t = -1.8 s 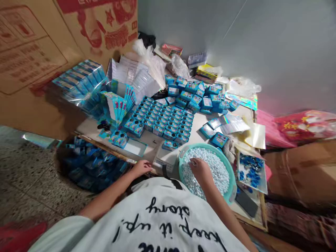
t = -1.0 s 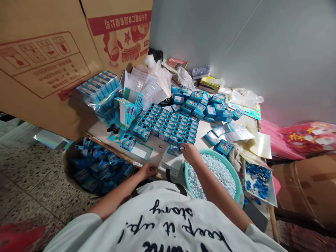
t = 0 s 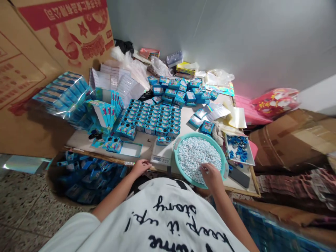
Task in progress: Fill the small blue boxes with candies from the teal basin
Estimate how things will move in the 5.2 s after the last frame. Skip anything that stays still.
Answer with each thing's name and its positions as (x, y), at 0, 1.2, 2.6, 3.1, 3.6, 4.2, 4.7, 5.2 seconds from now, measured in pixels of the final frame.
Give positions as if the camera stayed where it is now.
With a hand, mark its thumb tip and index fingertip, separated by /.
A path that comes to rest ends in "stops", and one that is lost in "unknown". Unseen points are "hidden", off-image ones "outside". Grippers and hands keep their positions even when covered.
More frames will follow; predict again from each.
small blue candy box: (164, 141) (119, 139) hidden (125, 145) stops
small blue candy box: (132, 132) (132, 132) (129, 130) (148, 133) (161, 137) (163, 143) (163, 143) (177, 144)
left hand: (153, 165)/(150, 163) (124, 141)/(113, 137) (135, 130)/(132, 128) (155, 132)/(151, 133) (167, 134)/(164, 132) (145, 166)/(148, 161) (160, 156)/(154, 143) (175, 147)/(185, 139)
right hand: (201, 167)/(199, 166) (206, 174)/(209, 168) (202, 173)/(206, 168) (206, 174)/(213, 168) (206, 174)/(213, 168) (204, 174)/(204, 169) stops

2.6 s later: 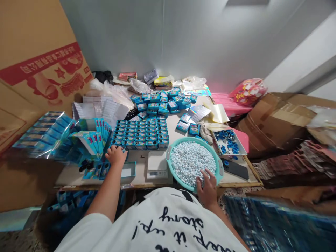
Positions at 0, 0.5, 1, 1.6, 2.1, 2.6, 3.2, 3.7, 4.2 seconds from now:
small blue candy box: (121, 151) (138, 150) (152, 150) (156, 156) (156, 156) (169, 153) (170, 154) (155, 152) (156, 154)
left hand: (126, 150)/(123, 149) (144, 147)/(140, 150) (156, 147)/(153, 145) (143, 184)/(145, 178) (156, 171)/(146, 159) (167, 157)/(174, 147) (167, 157)/(175, 147) (160, 157)/(155, 149) (142, 156)/(142, 155)

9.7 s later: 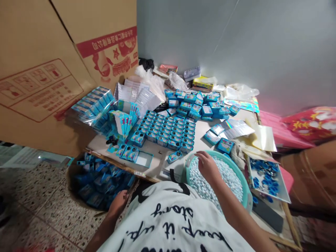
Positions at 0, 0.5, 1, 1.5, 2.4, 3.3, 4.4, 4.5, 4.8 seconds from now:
small blue candy box: (175, 157) (175, 157) (177, 153) (141, 151) hidden (139, 155) (142, 156) stops
small blue candy box: (141, 139) (141, 139) (141, 139) (141, 139) (141, 139) (141, 139) (144, 138) (149, 138) (175, 152)
left hand: (129, 193)/(132, 193) (140, 183)/(144, 181) (179, 159)/(177, 144) (143, 154)/(141, 148) unknown
right hand: (200, 159)/(192, 155) (211, 194)/(206, 187) (220, 206)/(219, 197) (213, 198)/(213, 190) (213, 197)/(212, 190) (214, 211)/(212, 205) (234, 219)/(233, 213) (237, 221)/(235, 215) (237, 219)/(235, 213)

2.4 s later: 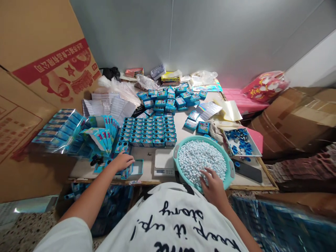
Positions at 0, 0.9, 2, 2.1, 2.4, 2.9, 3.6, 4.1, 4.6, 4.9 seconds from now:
small blue candy box: (127, 147) (127, 147) (129, 147) (133, 146) (161, 149) (165, 155) (165, 155) (165, 155) (171, 143) (196, 146)
right hand: (201, 178)/(200, 171) (205, 189)/(203, 184) (221, 189)/(220, 185) (223, 189)/(222, 185) (223, 188)/(221, 184) (217, 182)/(216, 175) (201, 176)/(199, 173) (201, 175)/(198, 173) (205, 175)/(202, 165) (200, 172)/(199, 161)

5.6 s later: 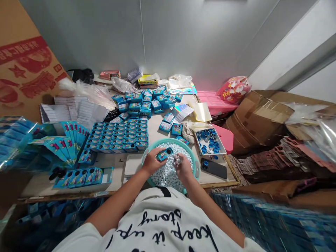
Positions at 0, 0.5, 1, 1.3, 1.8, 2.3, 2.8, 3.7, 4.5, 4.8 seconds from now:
small blue candy box: (164, 154) (168, 160) (168, 161) (168, 160) (169, 160) (167, 159) (165, 162) (166, 161) (165, 160) (163, 162)
handful of pale blue candies: (177, 161) (181, 153) (177, 153) (176, 154) hidden hidden hidden hidden hidden hidden
left hand: (166, 159)/(166, 149) (170, 165)/(171, 154) (169, 166)/(171, 156) (169, 166)/(170, 156) (169, 166)/(170, 156) (170, 165)/(169, 155) (165, 167)/(174, 157) (168, 168)/(169, 159) (168, 165)/(167, 156) (167, 165)/(169, 159)
right hand: (178, 155)/(177, 158) (183, 146)/(183, 151) (179, 147)/(178, 151) (177, 149)/(175, 153) (183, 151)/(177, 157) (172, 166)/(176, 155) (175, 160)/(174, 160) (174, 147)/(172, 149) (173, 150)/(163, 151) (172, 154)/(165, 151)

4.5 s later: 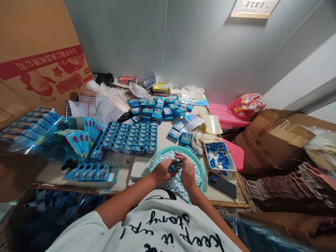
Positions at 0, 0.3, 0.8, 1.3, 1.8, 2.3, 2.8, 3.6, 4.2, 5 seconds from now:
small blue candy box: (175, 166) (173, 168) (174, 167) (175, 168) (146, 152) (142, 160) (137, 163) (136, 162) (152, 153) (153, 151)
left hand: (178, 172)/(177, 162) (177, 172)/(179, 166) (176, 172)/(180, 163) (176, 172)/(181, 162) (150, 156)/(148, 144) (145, 162)/(142, 152) (116, 158)/(120, 155) (139, 168)/(138, 159) (151, 162)/(160, 157) (152, 159)/(160, 156)
right hand: (185, 157)/(175, 157) (183, 161)/(177, 157) (182, 167)/(176, 164) (184, 167)/(180, 162) (185, 178)/(184, 171) (175, 185)/(179, 174) (175, 184)/(178, 175) (175, 184)/(178, 176) stops

